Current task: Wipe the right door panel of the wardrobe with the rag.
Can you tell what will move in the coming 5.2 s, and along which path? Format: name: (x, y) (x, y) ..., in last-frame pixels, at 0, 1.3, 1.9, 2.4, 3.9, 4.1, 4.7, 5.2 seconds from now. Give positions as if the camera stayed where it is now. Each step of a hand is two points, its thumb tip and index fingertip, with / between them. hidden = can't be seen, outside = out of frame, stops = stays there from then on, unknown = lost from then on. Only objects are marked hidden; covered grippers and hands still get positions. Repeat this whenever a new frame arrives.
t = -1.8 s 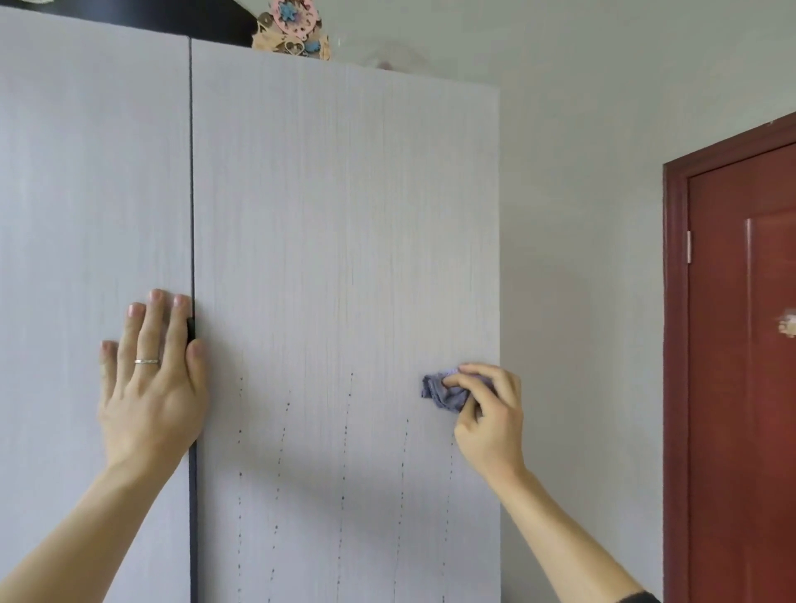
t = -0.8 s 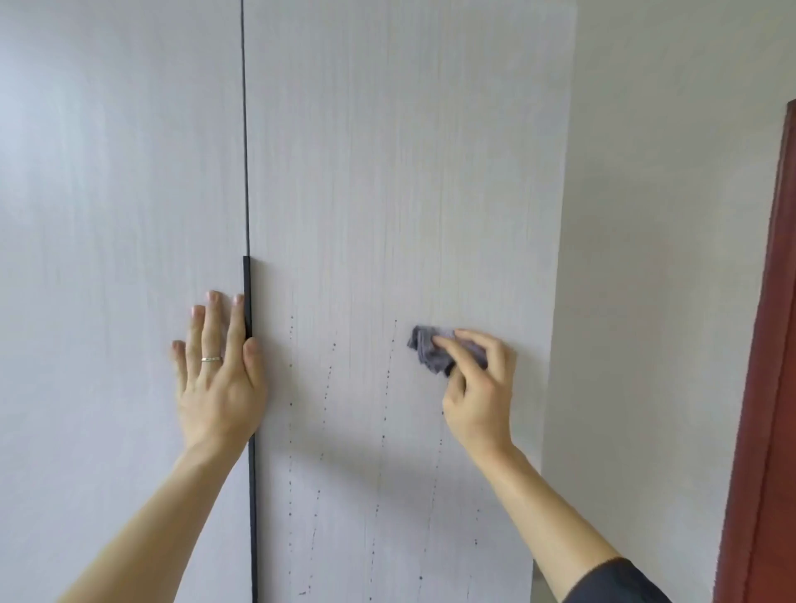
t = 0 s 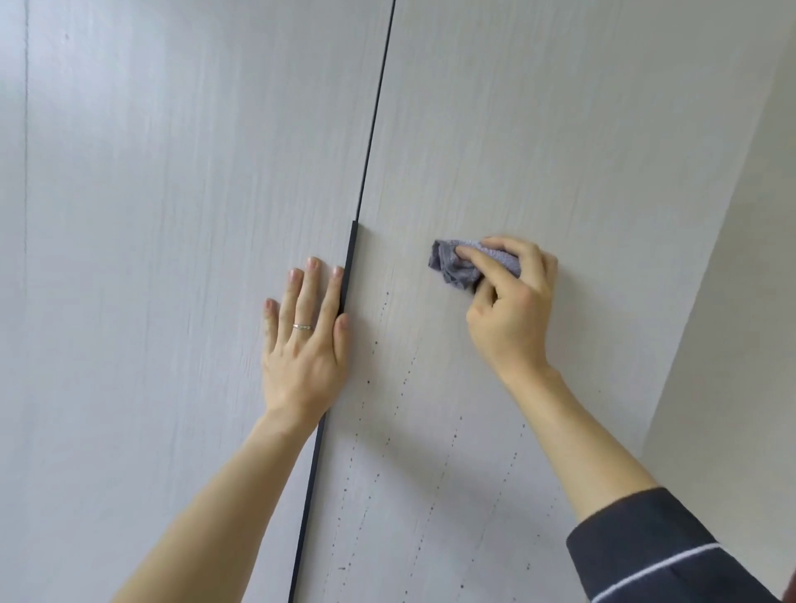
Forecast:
gray-purple rag: (469, 264) (399, 391) (488, 431) (556, 466) (506, 371) (440, 463) (412, 380) (388, 378)
left hand: (333, 317)/(328, 271) (328, 344)/(323, 296) (328, 346)/(322, 296) (328, 372)/(317, 323) (324, 414)/(309, 366) (322, 413)/(311, 366) (325, 419)/(315, 370) (326, 431)/(317, 377)
right hand: (504, 273)/(473, 246) (428, 375)/(399, 371) (523, 442)/(485, 418) (591, 488)/(551, 454) (535, 387)/(506, 361) (469, 456)/(436, 444) (439, 382)/(414, 364) (409, 383)/(385, 360)

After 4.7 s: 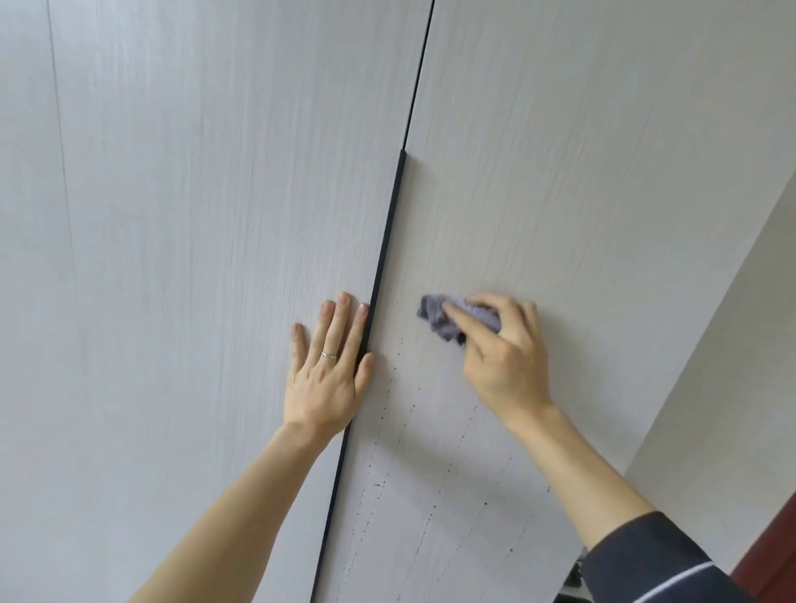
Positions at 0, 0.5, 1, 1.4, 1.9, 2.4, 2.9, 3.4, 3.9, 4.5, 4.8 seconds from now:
gray-purple rag: (453, 317) (430, 314) (403, 373) (416, 429) (475, 465) (538, 480) (567, 501) (485, 484) (427, 482) (382, 464) (394, 397)
left hand: (366, 352)/(355, 306) (365, 364)/(357, 313) (360, 364)/(354, 315) (359, 364)/(353, 314) (359, 366)/(346, 317) (360, 370)/(344, 323) (361, 371)/(342, 325) (358, 425)/(340, 375) (347, 436)/(337, 388) stops
right hand: (479, 320)/(455, 302) (451, 319)/(427, 297) (430, 381)/(406, 362) (444, 440)/(420, 425) (490, 471)/(475, 457) (566, 491)/(539, 468) (596, 513)/(568, 490) (509, 487)/(490, 467) (443, 478)/(425, 469) (402, 458)/(379, 454) (420, 399)/(393, 383)

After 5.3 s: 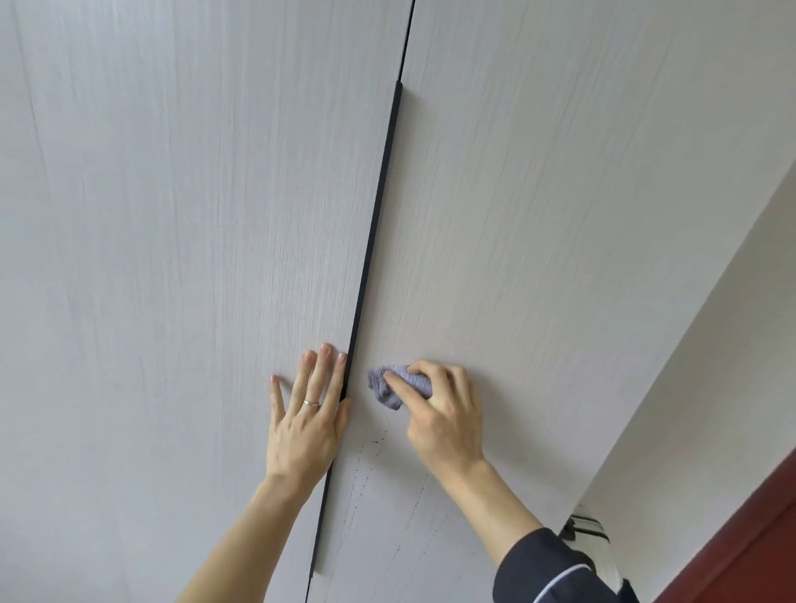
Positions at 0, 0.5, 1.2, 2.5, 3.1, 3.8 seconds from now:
gray-purple rag: (397, 385) (419, 493) outside outside outside outside
left hand: (344, 399)/(334, 355) (341, 431)/(335, 381) outside outside outside outside
right hand: (423, 388)/(395, 369) (408, 496)/(404, 476) outside outside outside outside

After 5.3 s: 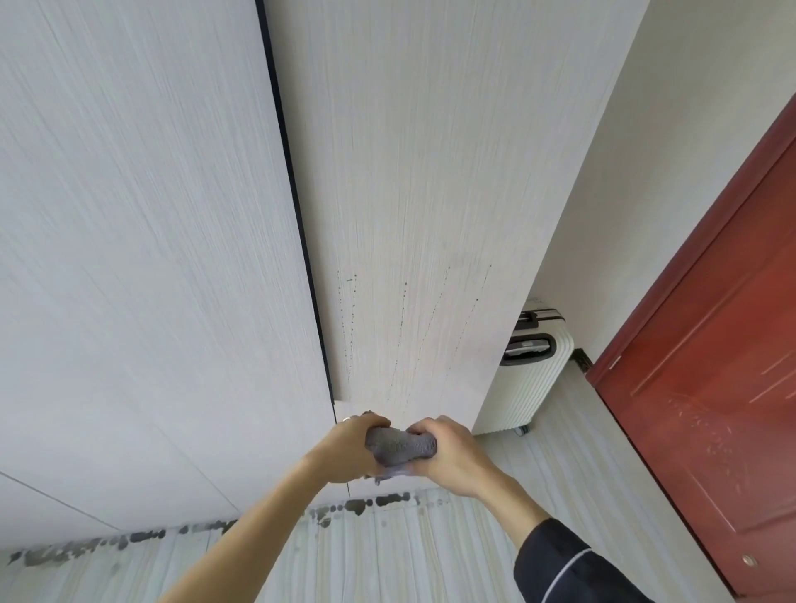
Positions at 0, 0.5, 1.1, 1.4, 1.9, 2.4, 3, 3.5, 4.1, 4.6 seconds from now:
gray-purple rag: (398, 448) (395, 341) (362, 231) (355, 278) (334, 284) (421, 219) (434, 262) (491, 260) (450, 236) (400, 242)
left hand: (387, 466)/(391, 429) (376, 324)/(373, 311) (314, 287)/(305, 261) (311, 292)/(298, 264) (311, 310)/(301, 286) (317, 339)/(309, 317) stops
right hand: (403, 464)/(404, 436) (398, 331)/(393, 324) (379, 248)/(373, 222) (364, 283)/(361, 266) (349, 286)/(332, 274) (429, 230)/(427, 207) (440, 274)/(436, 253) (498, 277)/(499, 255) (458, 260)/(465, 229) (414, 271)/(412, 232)

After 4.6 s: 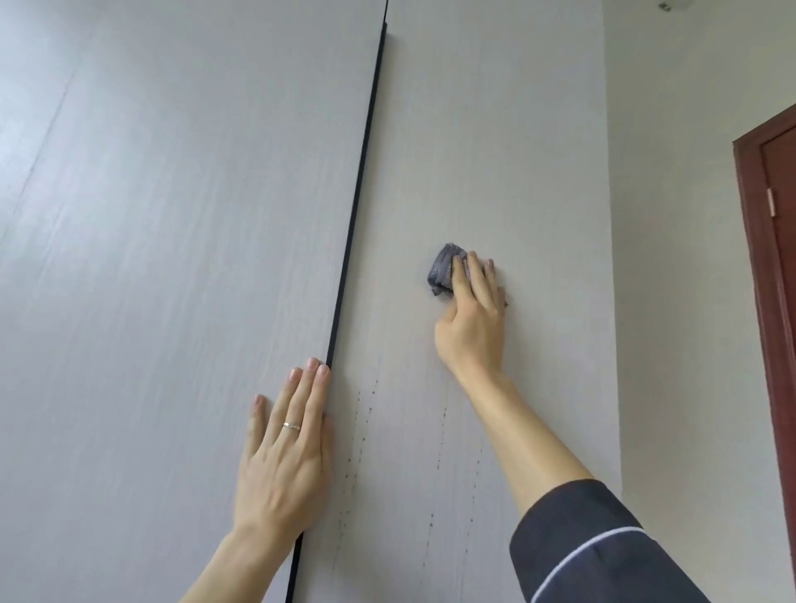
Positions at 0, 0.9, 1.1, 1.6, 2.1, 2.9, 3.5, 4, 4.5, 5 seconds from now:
gray-purple rag: (448, 270) (343, 453) (387, 367) (427, 372) (466, 379) (548, 473) (565, 472) (431, 534) (364, 592) outside
left hand: (316, 423)/(315, 371) (304, 453)/(302, 403) (303, 460)/(300, 407) (302, 462)/(298, 407) (304, 462)/(300, 409) (310, 467)/(298, 413) (311, 505)/(299, 450) (305, 509)/(297, 451) (297, 530)/(292, 467) (285, 559)/(286, 491)
right hand: (464, 307)/(460, 266) (381, 472)/(339, 434) (417, 397)/(392, 351) (453, 395)/(429, 359) (487, 395)/(460, 364) (569, 472)/(539, 451) (576, 504)/(561, 457) (465, 530)/(432, 501) (397, 576)/(357, 556) (354, 600)/outside

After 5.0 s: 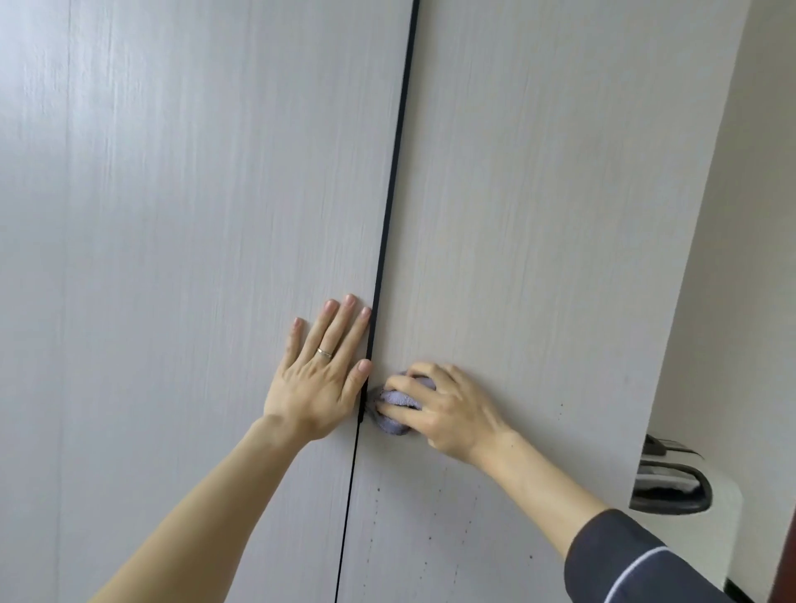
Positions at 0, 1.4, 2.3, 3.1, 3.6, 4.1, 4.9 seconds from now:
gray-purple rag: (399, 404) (492, 431) (564, 404) (446, 452) (412, 478) (392, 455) (443, 555)
left hand: (362, 358)/(359, 312) (363, 379)/(353, 331) (366, 375)/(347, 331) (367, 379)/(355, 332) (337, 494)/(333, 442) (335, 492)/(332, 443) (354, 493)/(336, 440)
right hand: (418, 390)/(386, 391) (506, 421)/(480, 414) (588, 411)/(558, 388) (464, 436)/(437, 430) (434, 476)/(404, 460) (419, 451)/(388, 438) (461, 554)/(433, 540)

